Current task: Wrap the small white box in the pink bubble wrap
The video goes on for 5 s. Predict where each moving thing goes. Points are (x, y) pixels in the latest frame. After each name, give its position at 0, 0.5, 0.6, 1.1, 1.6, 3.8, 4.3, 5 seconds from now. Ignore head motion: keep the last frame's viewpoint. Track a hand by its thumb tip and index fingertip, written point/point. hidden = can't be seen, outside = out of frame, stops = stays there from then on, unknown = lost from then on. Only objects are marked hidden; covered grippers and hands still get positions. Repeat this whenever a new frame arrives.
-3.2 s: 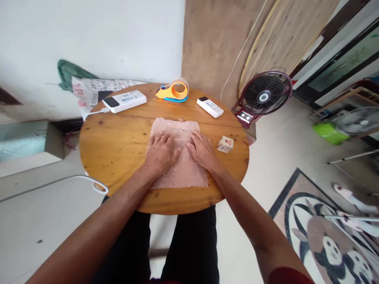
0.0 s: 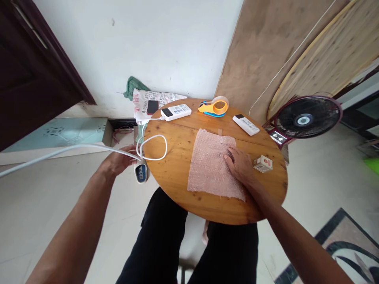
small white box: (264, 164) (264, 164) (264, 164) (264, 164) (264, 164) (219, 157) (234, 158) (227, 164)
white charging cable: (142, 156) (142, 162) (142, 163) (145, 165) stops
right hand: (227, 156)/(226, 149) (227, 156)/(227, 149) (227, 156)/(227, 149) (227, 156)/(226, 149) (227, 156)/(226, 149) (216, 156)/(214, 153) (230, 161)/(231, 154) (224, 170)/(223, 158)

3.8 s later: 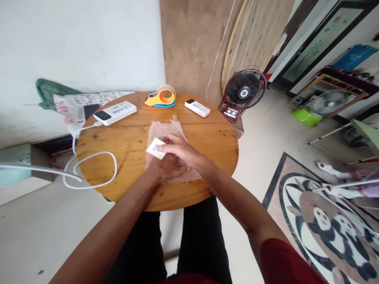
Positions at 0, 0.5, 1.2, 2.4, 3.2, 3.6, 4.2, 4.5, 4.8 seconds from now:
small white box: (157, 148) (182, 143) (176, 151) (176, 152) (181, 149) stops
pink bubble wrap sheet: (171, 152) (171, 152) (171, 152) (171, 152) (175, 151) (176, 143) stops
right hand: (158, 148)/(159, 145) (182, 146)/(183, 140) (179, 157)/(176, 146) (182, 149)/(176, 141) (192, 134)/(185, 131) (195, 138)/(188, 132) (189, 143)/(189, 146) stops

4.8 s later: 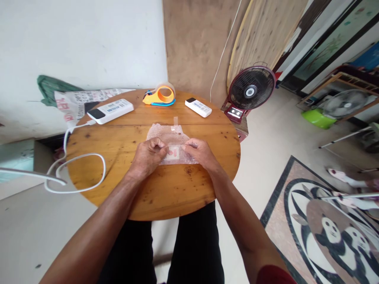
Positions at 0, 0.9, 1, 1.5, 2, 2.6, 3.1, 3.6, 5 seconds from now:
pink bubble wrap sheet: (171, 146) (171, 146) (171, 146) (170, 145) (168, 146) (165, 146) (166, 146) (171, 143) (179, 145)
left hand: (169, 148)/(166, 153) (171, 148)/(168, 146) (171, 149)/(168, 146) (170, 148)/(168, 144) (158, 147)/(156, 142) (152, 153)/(147, 155) (154, 153)/(152, 150) (165, 150)/(164, 151) (173, 154)/(174, 154)
right hand: (183, 146)/(185, 150) (184, 147)/(183, 143) (184, 146)/(181, 144) (170, 158)/(167, 154) (169, 157)/(168, 156) (169, 158)/(164, 152) (169, 158)/(165, 153) (170, 158)/(165, 153) (189, 144)/(185, 142)

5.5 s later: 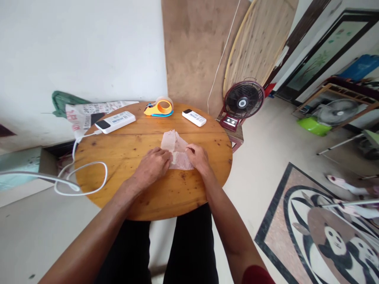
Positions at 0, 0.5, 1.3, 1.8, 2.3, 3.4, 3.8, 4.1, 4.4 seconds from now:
pink bubble wrap sheet: (177, 152) (177, 152) (171, 149) stops
left hand: (170, 159)/(171, 161) (171, 159)/(170, 163) (170, 158)/(173, 160) (166, 161)/(168, 149) (171, 154)/(168, 154) (167, 158)/(169, 153) (167, 158)/(174, 152) stops
right hand: (187, 149)/(184, 148) (186, 157)/(187, 144) (174, 150)/(178, 138) (176, 153)/(176, 139) (175, 158)/(172, 137) (176, 136)/(173, 139) (175, 143)/(169, 143) (181, 137)/(179, 139) (174, 137)/(179, 142)

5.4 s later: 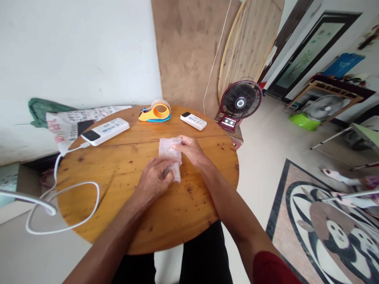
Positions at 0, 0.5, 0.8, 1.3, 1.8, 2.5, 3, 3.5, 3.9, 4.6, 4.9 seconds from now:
pink bubble wrap sheet: (171, 157) (167, 158) (168, 167) (171, 174) (169, 176) (170, 166) stops
left hand: (169, 171)/(176, 163) (169, 168)/(167, 164) (168, 168)/(158, 154) (165, 174)/(168, 166) (164, 187)/(169, 172) (171, 162)/(169, 164) (169, 160)/(170, 159) stops
right hand: (171, 145)/(176, 145) (169, 149)/(171, 148) (172, 162)/(170, 160) (176, 174)/(170, 173) (178, 182)/(170, 182) (173, 161)/(171, 160) (170, 165)/(168, 159) (169, 166)/(166, 158) (169, 165)/(166, 160) (169, 163)/(167, 161) (171, 161)/(169, 158)

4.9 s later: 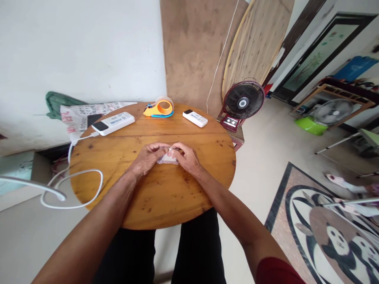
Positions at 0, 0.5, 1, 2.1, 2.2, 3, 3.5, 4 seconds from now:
left hand: (171, 151)/(171, 148) (170, 149)/(171, 147) (166, 146)/(165, 144) (168, 148)/(164, 140) (169, 149)/(165, 140) (168, 151)/(165, 141) (161, 148)/(164, 142) (162, 150)/(165, 146)
right hand: (171, 152)/(170, 150) (173, 151)/(167, 152) (166, 158)/(164, 150) (167, 160)/(169, 139) (168, 159)/(171, 139) (169, 158)/(170, 141) (170, 158)/(168, 142) (170, 158)/(165, 151)

